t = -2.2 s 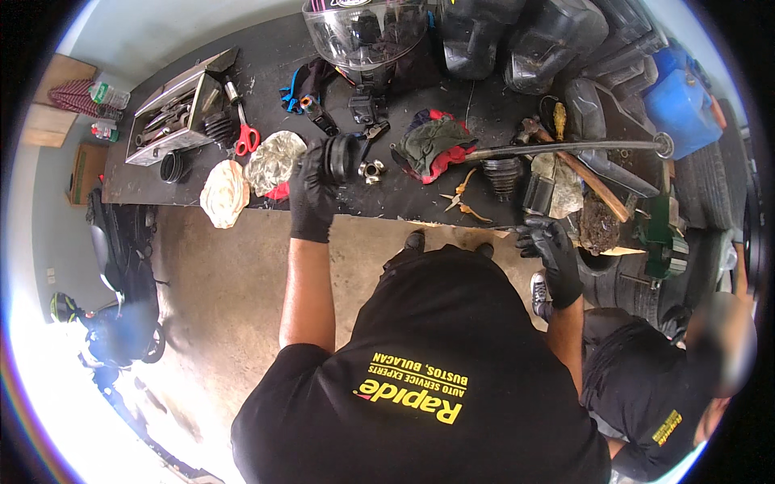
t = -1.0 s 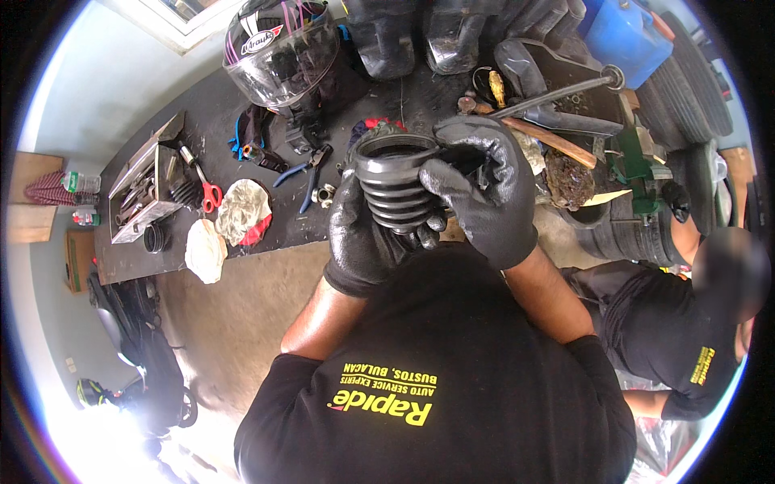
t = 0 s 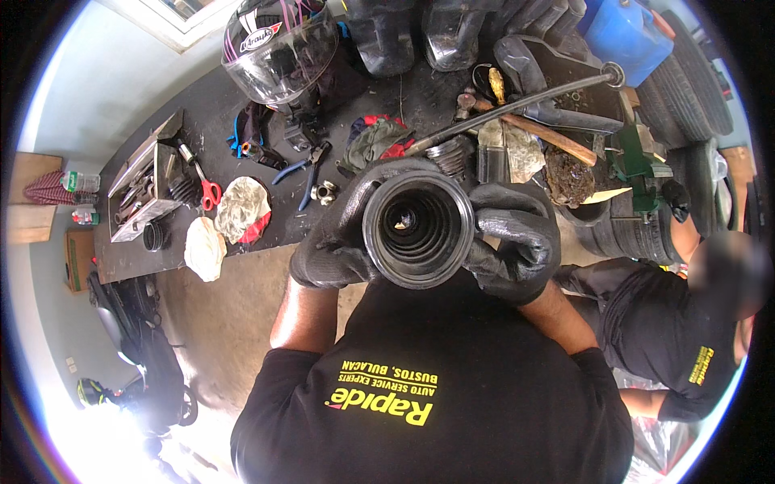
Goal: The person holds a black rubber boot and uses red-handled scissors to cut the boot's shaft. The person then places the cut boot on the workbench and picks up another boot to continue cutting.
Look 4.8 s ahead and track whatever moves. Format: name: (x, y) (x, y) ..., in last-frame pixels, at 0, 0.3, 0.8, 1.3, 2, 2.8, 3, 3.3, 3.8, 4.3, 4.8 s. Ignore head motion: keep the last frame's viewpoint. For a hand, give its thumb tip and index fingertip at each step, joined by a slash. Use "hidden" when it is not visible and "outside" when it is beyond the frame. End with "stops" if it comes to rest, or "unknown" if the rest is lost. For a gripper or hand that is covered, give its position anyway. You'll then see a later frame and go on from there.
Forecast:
black ribbed rubber boot: (419, 227) (418, 234) (436, 214) (514, 195) (560, 310) (499, 380) (466, 356) (366, 300) (280, 203) stops
stained grey and red rag: (243, 211) (243, 211) (243, 211) (243, 211) (243, 211) (243, 211) (243, 211) (243, 211) (243, 211) (246, 200) (295, 318)
left hand: (366, 274)/(386, 172) (363, 275)/(389, 176) (438, 279)/(442, 172) (518, 237)/(521, 178) (545, 330)/(568, 283) (494, 387)/(512, 358) (466, 365)/(473, 338) (377, 309)/(362, 283) (291, 216)/(268, 186) (256, 216)/(246, 206) (295, 325)/(279, 287)
right hand: (451, 252)/(466, 216) (449, 258)/(457, 214) (487, 232)/(495, 202) (496, 320)/(499, 320) (507, 342)/(506, 341) (466, 388)/(462, 386) (468, 378)/(468, 381) (482, 381)/(479, 385) (472, 396)/(468, 398) (444, 388)/(441, 390) (386, 320)/(370, 301)

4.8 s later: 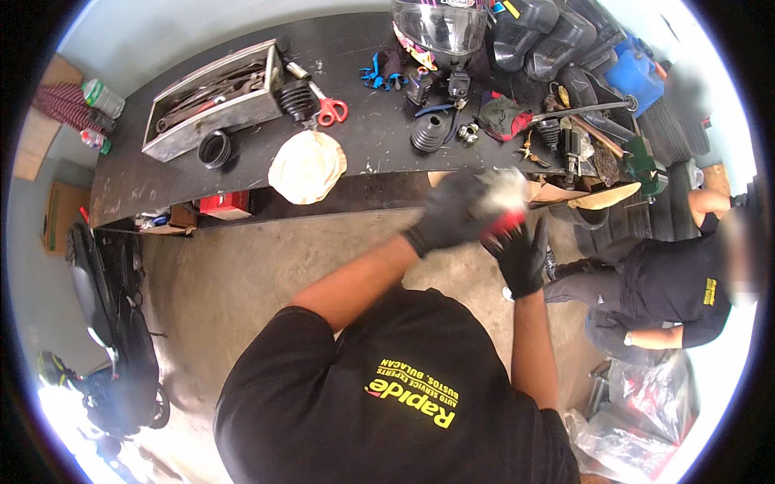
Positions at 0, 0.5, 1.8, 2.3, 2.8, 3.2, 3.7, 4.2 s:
stained grey and red rag: (503, 200) (573, 315) (536, 424) (485, 381) (419, 270) (424, 201) (345, 108) (342, 108)
left hand: (491, 213)/(483, 173) (527, 393)/(545, 350) (558, 421)/(565, 415) (501, 342)/(508, 356) (421, 249)/(423, 249) (428, 195)/(422, 193) (349, 84)/(357, 93) (349, 83)/(330, 89)
right hand: (532, 231)/(512, 220) (582, 298)/(580, 285) (505, 477)/(534, 449) (454, 412)/(496, 387) (404, 305)/(434, 274) (413, 277)/(416, 249) (591, 258)/(555, 216) (467, 285)/(472, 284)

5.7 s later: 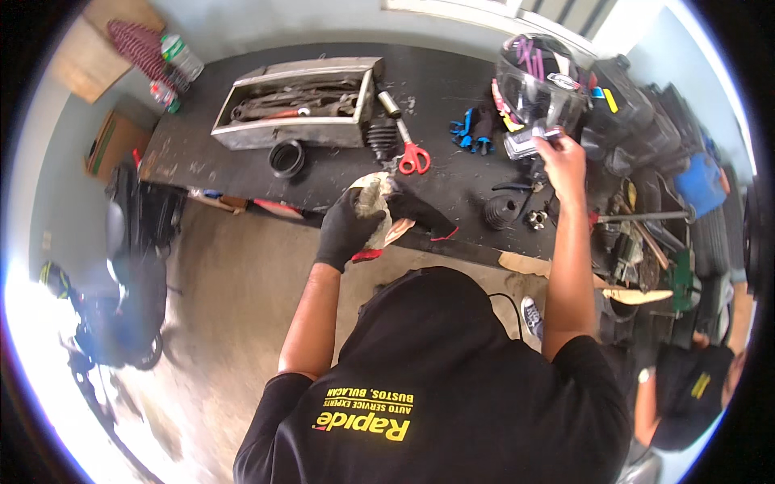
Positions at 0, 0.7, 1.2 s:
stained grey and red rag: (373, 206) (459, 163) (393, 245)
small black vape device: (528, 143) (503, 355) (467, 397)
left hand: (378, 216)/(362, 191) (452, 166)/(465, 148) (390, 247)/(389, 235)
right hand: (535, 139)/(539, 140) (506, 347)/(507, 334) (464, 397)/(473, 376)

